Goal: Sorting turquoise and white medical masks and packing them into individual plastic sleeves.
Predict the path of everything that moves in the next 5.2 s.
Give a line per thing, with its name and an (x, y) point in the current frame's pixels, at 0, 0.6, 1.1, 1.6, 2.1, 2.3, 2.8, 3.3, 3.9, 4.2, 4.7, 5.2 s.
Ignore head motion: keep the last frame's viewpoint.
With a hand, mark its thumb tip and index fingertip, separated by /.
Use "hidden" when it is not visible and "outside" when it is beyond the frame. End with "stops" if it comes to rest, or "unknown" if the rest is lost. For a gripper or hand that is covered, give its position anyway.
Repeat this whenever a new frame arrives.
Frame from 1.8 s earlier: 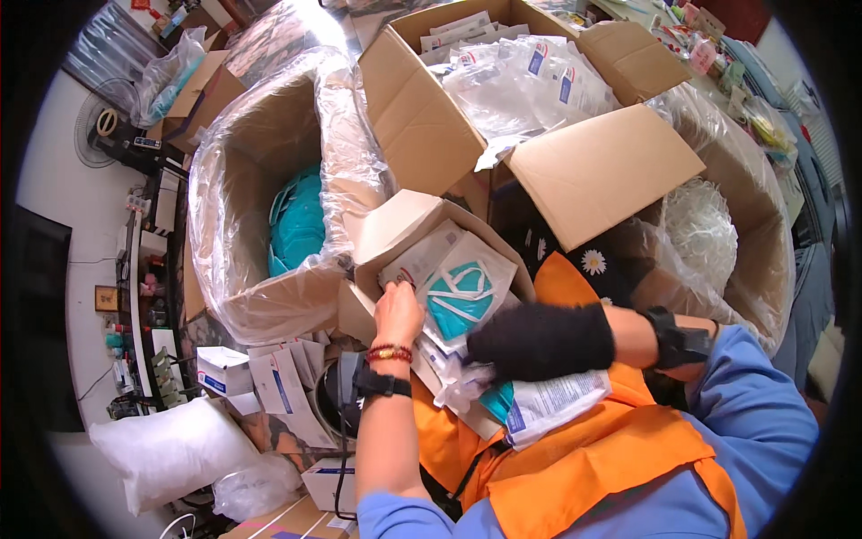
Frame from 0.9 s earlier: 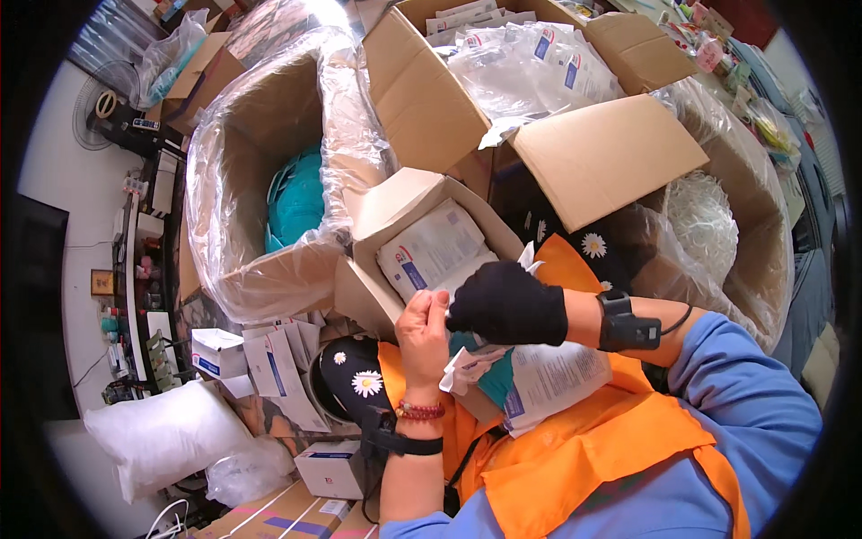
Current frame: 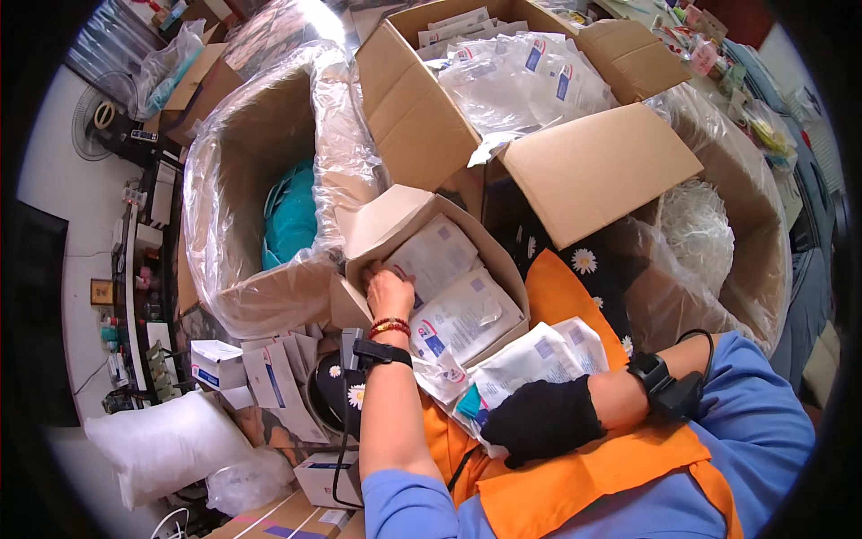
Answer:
white printed plastic mask sleeve: (465, 318) (478, 343) (488, 304) (489, 310) (574, 290) stops
turquoise mask with white straps: hidden hidden hidden hidden hidden hidden hidden (478, 420) (484, 401) stops
turquoise mask in plastic sleeve: hidden hidden hidden hidden hidden hidden hidden (449, 300) (453, 347) stops
left hand: (410, 279)/(382, 266) (433, 308)/(432, 312) (436, 290)/(441, 305) (421, 318)/(415, 316) (411, 308)/(405, 302) (406, 311)/(401, 308) (422, 306)/(420, 307) (408, 308)/(405, 308) (421, 331)/(411, 313) (424, 319)/(418, 297) (423, 297)/(419, 295) (427, 293)/(422, 299)
right hand: (513, 457)/(506, 440) (446, 313)/(450, 307) (471, 352)/(475, 351) (478, 410)/(491, 388) (431, 307)/(419, 291) (431, 304)/(429, 296) (436, 316)/(440, 311) (473, 408)/(471, 404) (455, 324)/(440, 304) (448, 299)/(433, 288) (445, 294)/(446, 288) (438, 290)/(436, 278)

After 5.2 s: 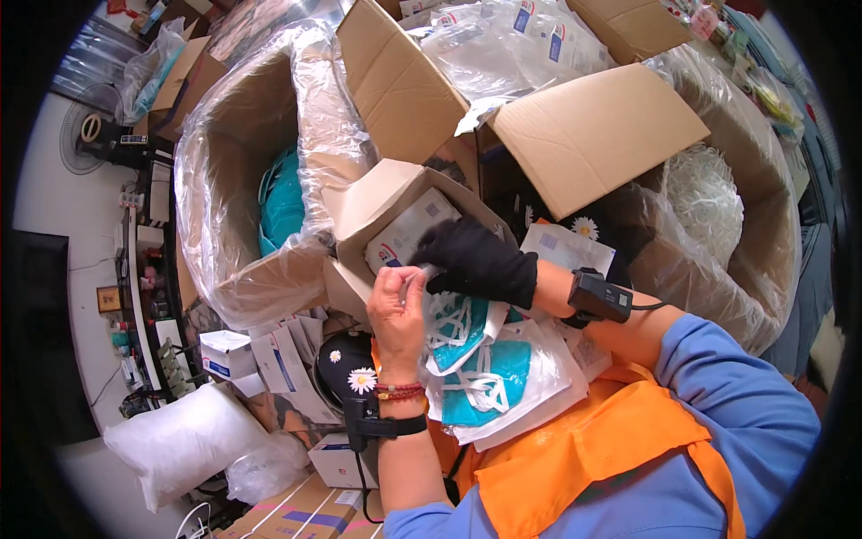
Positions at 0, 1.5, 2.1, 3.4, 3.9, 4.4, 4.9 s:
white printed plastic mask sleeve: (568, 253) (568, 253) (568, 253) (430, 264) (423, 255) (416, 252) (539, 41)
turquoise mask with white straps: hidden hidden hidden (461, 276) (452, 273) (445, 277) (405, 281)
turquoise mask in plastic sleeve: (458, 327) (432, 303) (423, 267) stops
left hand: (420, 271)/(415, 278) (365, 230)/(374, 232) (396, 359)/(372, 340) (444, 310)/(430, 280) (441, 286)/(412, 257) (428, 290)/(410, 270) (399, 302)/(388, 279)
right hand: (431, 267)/(430, 255) (442, 278)/(446, 252) (608, 252)/(577, 234) (494, 244)/(490, 230) (475, 243)/(472, 231) (469, 242)/(466, 232) (597, 35)/(593, 40)

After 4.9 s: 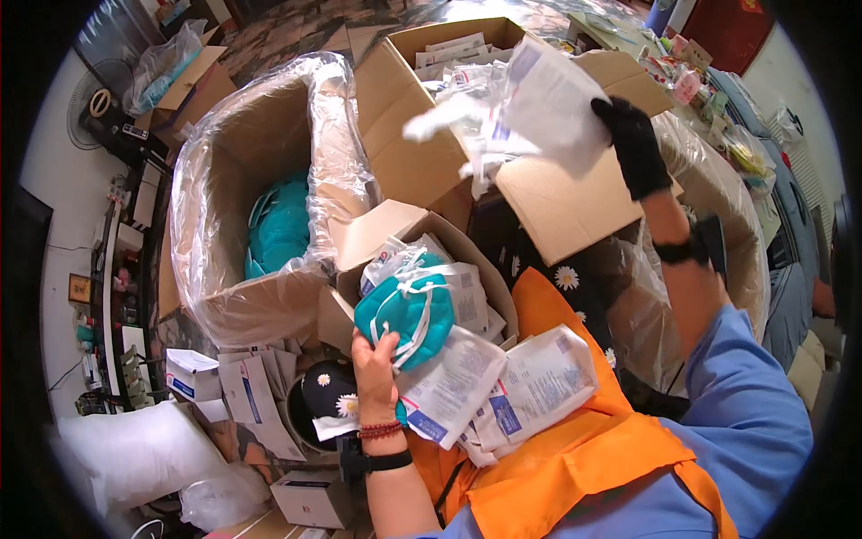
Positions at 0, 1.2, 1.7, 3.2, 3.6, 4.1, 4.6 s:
white printed plastic mask sleeve: (545, 108) (517, 119) (517, 119) hidden hidden hidden hidden
white printed plastic mask sleeve: (453, 383) (447, 314) (437, 295) (557, 105) (524, 124) stops
white printed plastic mask sleeve: (539, 385) (532, 402) (507, 405) (507, 405) (507, 405) (507, 404) (548, 199)
turquoise mask with white straps: (404, 315) hidden (476, 322) stops
turquoise mask with white straps: hidden (430, 341) (445, 297) (413, 316) (436, 321) stops
turquoise mask with white straps: hidden (477, 411) hidden hidden hidden (472, 408) (418, 379)
left hand: (394, 335)/(384, 314) (422, 357)/(417, 340) (411, 348)/(415, 328) (403, 338)/(400, 323) (424, 398)/(420, 373) (452, 431)/(455, 412) (428, 408)/(419, 395)
right hand: (595, 106)/(590, 110) (576, 354)/(550, 349) (506, 286)/(503, 284) (625, 139)/(615, 119) (598, 197)/(599, 156) (560, 382)/(529, 386) (612, 191)/(605, 159)

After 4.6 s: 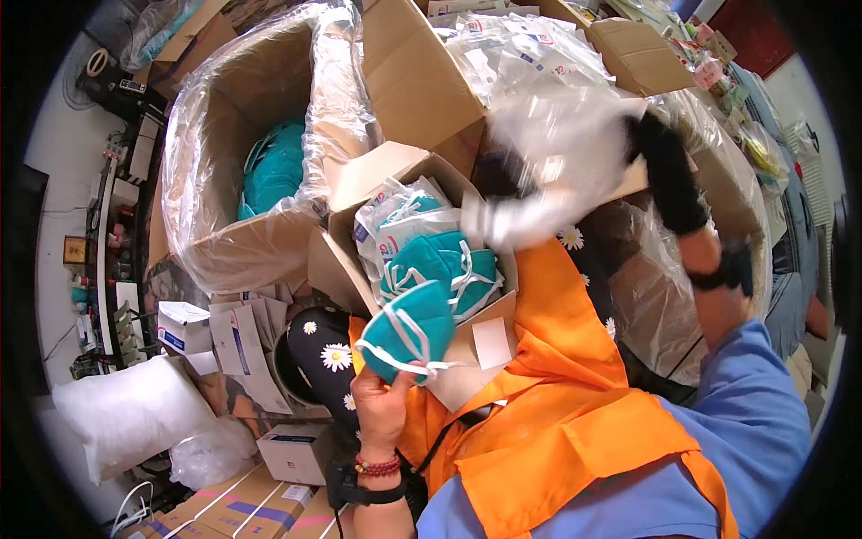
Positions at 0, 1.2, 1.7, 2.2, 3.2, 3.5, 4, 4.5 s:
white printed plastic mask sleeve: (559, 151) (539, 86) stops
turquoise mask with white straps: (407, 331) (451, 332) (426, 353) (429, 329) (396, 230) (405, 239) (424, 267) (439, 288)
left hand: (415, 364)/(407, 349) (424, 282)/(417, 258) (433, 278)/(425, 257) (418, 265)/(409, 257) (369, 250)/(354, 232) (381, 262)/(365, 237) (399, 250)/(385, 207) (390, 264)/(391, 237)
right hand: (627, 151)/(622, 117) (480, 333)/(471, 324) (455, 352)/(452, 346) (446, 367)/(423, 359) (446, 264)/(438, 233) (442, 277)/(425, 257) (469, 294)/(445, 284) (456, 281)/(451, 246)

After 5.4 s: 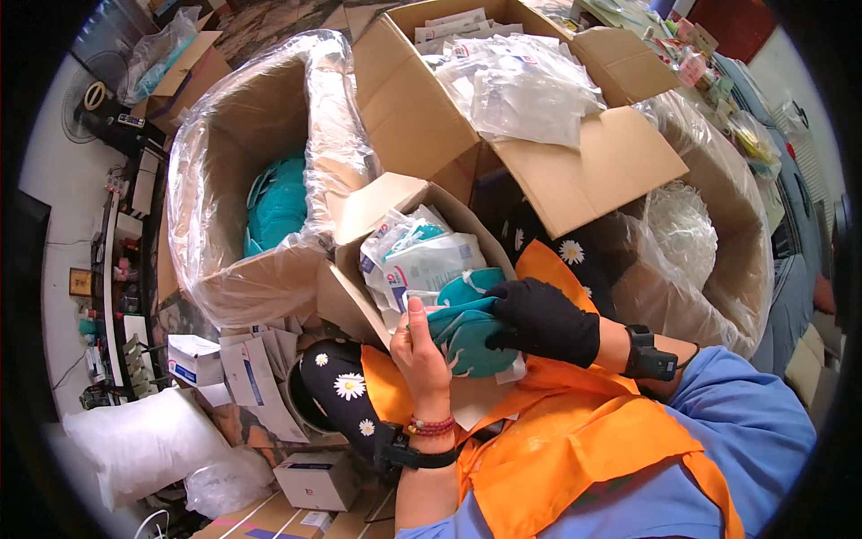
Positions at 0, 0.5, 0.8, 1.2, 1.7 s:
turquoise mask with white straps: (471, 330) (473, 325) (471, 322) (474, 299) (481, 333)
left hand: (409, 305)/(430, 304) (443, 306)/(436, 301) (453, 315)/(452, 318) (467, 331)/(452, 302) (433, 318)/(452, 293)
right hand: (493, 346)/(486, 311) (492, 347)/(484, 300) (492, 355)/(481, 318) (502, 304)/(492, 277) (511, 321)/(484, 276)

